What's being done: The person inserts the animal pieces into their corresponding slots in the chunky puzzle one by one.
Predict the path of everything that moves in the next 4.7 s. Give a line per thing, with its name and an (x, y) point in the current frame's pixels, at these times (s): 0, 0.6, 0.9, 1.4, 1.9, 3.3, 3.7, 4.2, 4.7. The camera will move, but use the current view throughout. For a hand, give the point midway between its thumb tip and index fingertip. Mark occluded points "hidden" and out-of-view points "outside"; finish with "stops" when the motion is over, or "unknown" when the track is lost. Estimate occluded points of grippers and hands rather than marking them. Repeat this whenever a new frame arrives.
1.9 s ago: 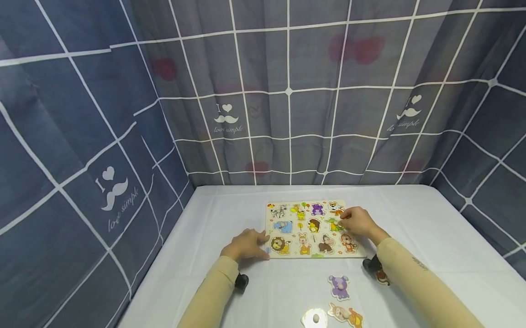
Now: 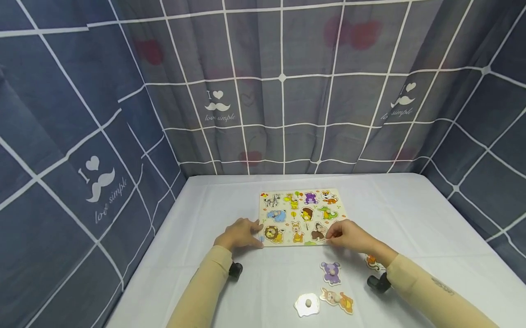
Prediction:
purple animal puzzle piece: (331, 272) (331, 272) (331, 272) (332, 275) (331, 275) (323, 239) (323, 229) (318, 218) (317, 207)
right hand: (327, 244) (328, 266) (330, 276) (332, 279) (335, 281) (324, 245) (322, 230) (317, 218) (317, 209)

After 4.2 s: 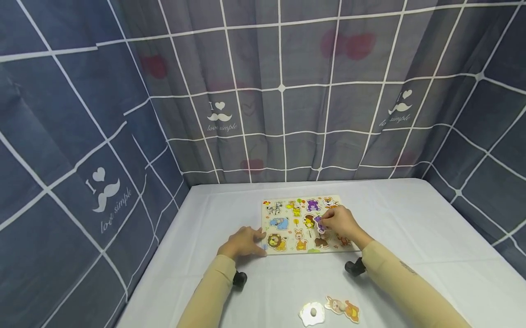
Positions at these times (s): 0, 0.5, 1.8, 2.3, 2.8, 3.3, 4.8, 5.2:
purple animal puzzle piece: (321, 224) (319, 213) (314, 207) stops
right hand: (320, 224) (319, 215) (315, 208) (313, 209) (311, 207) (312, 207) (312, 213) (307, 223)

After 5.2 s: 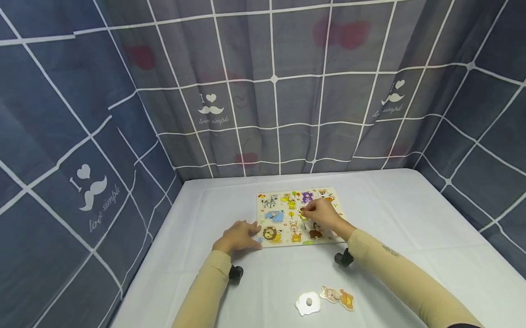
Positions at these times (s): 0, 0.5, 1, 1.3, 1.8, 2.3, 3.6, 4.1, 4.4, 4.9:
yellow and brown hedgehog puzzle piece: (308, 303) (308, 303) (308, 303) (308, 303) (308, 303) (306, 305) (306, 303) (308, 288) (310, 283) (310, 267)
right hand: (302, 216) (298, 234) (301, 254) (302, 282) (303, 297) (305, 305) (308, 305) (307, 291) (309, 285) (309, 269)

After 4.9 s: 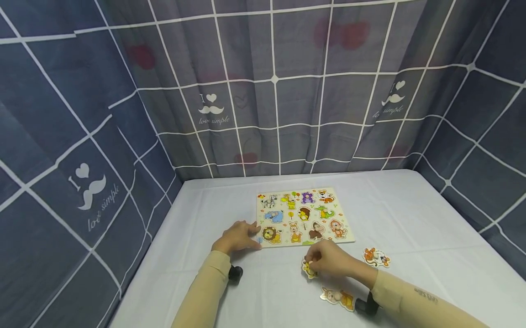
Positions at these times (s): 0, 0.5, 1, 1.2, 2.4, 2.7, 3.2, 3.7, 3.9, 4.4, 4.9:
yellow and brown hedgehog puzzle piece: (310, 267) (309, 250) (307, 236) (306, 231) (305, 214) stops
right hand: (309, 269) (309, 252) (306, 238) (304, 232) (303, 213) (303, 214) (303, 215) (302, 215) (302, 215) (305, 216) (308, 217)

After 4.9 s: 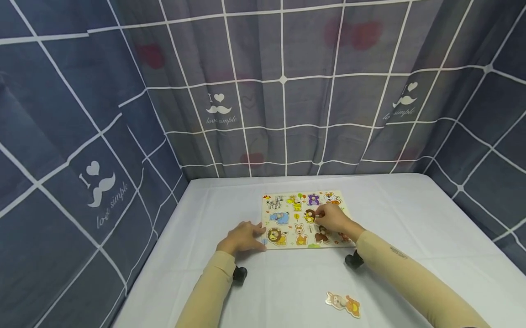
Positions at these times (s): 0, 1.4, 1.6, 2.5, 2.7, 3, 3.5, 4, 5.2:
orange rabbit puzzle piece: (343, 303) (343, 303) (343, 303) (343, 304) (343, 303) (341, 302) (337, 295) (332, 281) (314, 252)
right hand: (314, 220) (325, 276) (334, 291) (347, 310) (347, 310) (346, 310) (340, 301) (333, 287) (314, 258)

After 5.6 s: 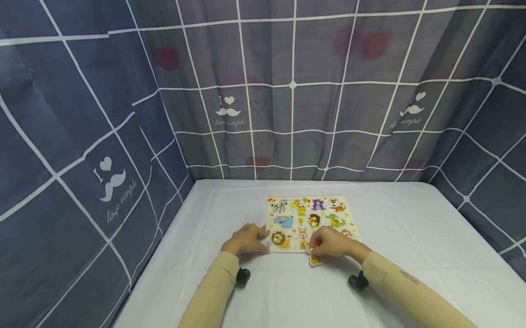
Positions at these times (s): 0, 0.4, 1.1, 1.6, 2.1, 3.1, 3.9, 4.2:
orange rabbit puzzle piece: (313, 252) (310, 246) (306, 241) stops
right hand: (312, 257) (308, 250) (305, 243) (303, 242) (302, 241) (334, 237) (344, 246) (348, 251)

